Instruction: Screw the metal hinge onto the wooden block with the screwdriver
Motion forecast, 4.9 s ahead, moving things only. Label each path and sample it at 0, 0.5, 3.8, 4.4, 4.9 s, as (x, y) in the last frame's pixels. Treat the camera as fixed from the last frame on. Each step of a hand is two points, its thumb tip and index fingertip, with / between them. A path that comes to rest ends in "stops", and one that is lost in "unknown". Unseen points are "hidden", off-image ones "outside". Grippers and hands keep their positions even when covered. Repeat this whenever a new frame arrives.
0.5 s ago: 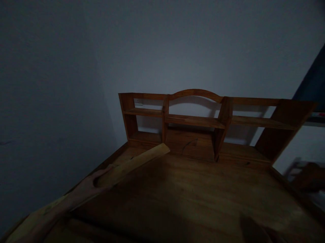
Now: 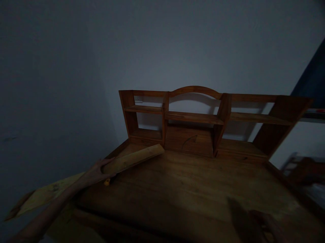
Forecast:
long wooden plank: hidden (101, 172) (109, 169) stops

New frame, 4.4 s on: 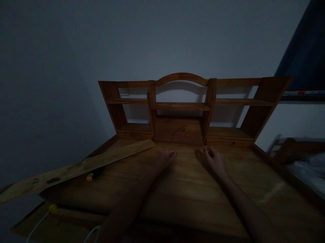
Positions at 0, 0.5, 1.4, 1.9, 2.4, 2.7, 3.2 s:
long wooden plank: (91, 164) (91, 164) (91, 164) (91, 164) (88, 166) (83, 164) (162, 159)
left hand: (176, 153)/(176, 157) (175, 152)/(175, 155) (175, 152)/(175, 156) (155, 141)/(153, 139) (109, 165)/(109, 151) (109, 164)/(110, 150) (171, 169)/(173, 150)
right hand: (205, 150)/(204, 152) (205, 149)/(204, 152) (206, 150)/(204, 152) (209, 148)/(208, 153) (209, 147)/(208, 151) (211, 147)/(210, 152) (210, 155)/(211, 147)

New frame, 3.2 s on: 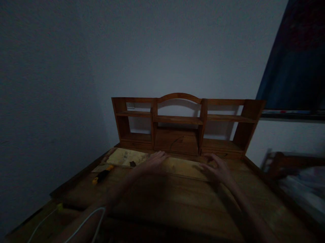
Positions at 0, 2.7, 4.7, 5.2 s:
long wooden plank: (160, 164) (163, 171) stops
small square wooden block: (101, 169) hidden (174, 191) (174, 191)
right hand: (202, 163)/(204, 156) (194, 161)/(192, 159) (193, 164)/(191, 165) (194, 164)/(191, 165)

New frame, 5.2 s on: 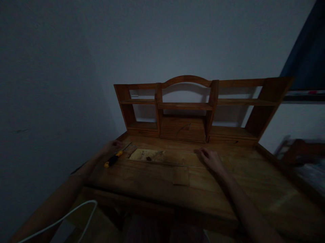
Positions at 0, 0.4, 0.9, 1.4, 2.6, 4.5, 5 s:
right hand: (201, 152)/(198, 152) (202, 152)/(198, 151) (200, 153)/(197, 153) (191, 174)/(191, 169) (186, 186)/(189, 173) (194, 155)/(196, 160) (193, 156)/(196, 161)

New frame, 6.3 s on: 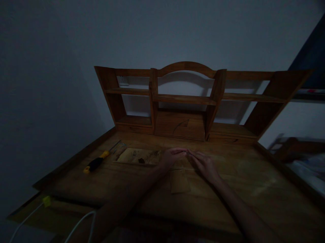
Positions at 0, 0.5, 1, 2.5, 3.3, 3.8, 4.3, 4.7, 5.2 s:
left hand: (186, 154)/(187, 150) (185, 155)/(186, 149) (187, 155)/(188, 150) (189, 159)/(186, 155) (184, 155)/(185, 155) (187, 157)/(187, 153) (187, 155)/(187, 153) (187, 155)/(187, 151) (186, 153)/(184, 157)
right hand: (192, 158)/(187, 150) (192, 158)/(186, 150) (192, 158)/(186, 151) (191, 153)/(191, 156) stops

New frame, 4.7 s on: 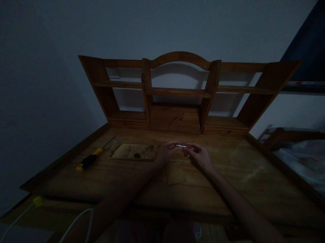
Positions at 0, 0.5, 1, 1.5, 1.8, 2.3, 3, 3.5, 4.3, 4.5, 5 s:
small metal hinge: (181, 146) (182, 145) (182, 145) (182, 145) (183, 146) (184, 146) (183, 148) (182, 149) (179, 153) (179, 152) (178, 155)
left hand: (182, 148)/(182, 144) (181, 146)/(179, 150) (181, 144)/(179, 151) (183, 148)/(181, 151) (184, 149)/(183, 149) (183, 147)/(181, 149) (180, 146)/(180, 148) stops
right hand: (185, 149)/(185, 145) (186, 147)/(186, 147) (186, 146)/(186, 149) (188, 145)/(186, 147) (188, 144)/(187, 147) (189, 144)/(189, 146) (188, 147)/(188, 148) (187, 147)/(187, 148) (184, 150)/(184, 144) (180, 158)/(180, 147) (183, 156)/(179, 155)

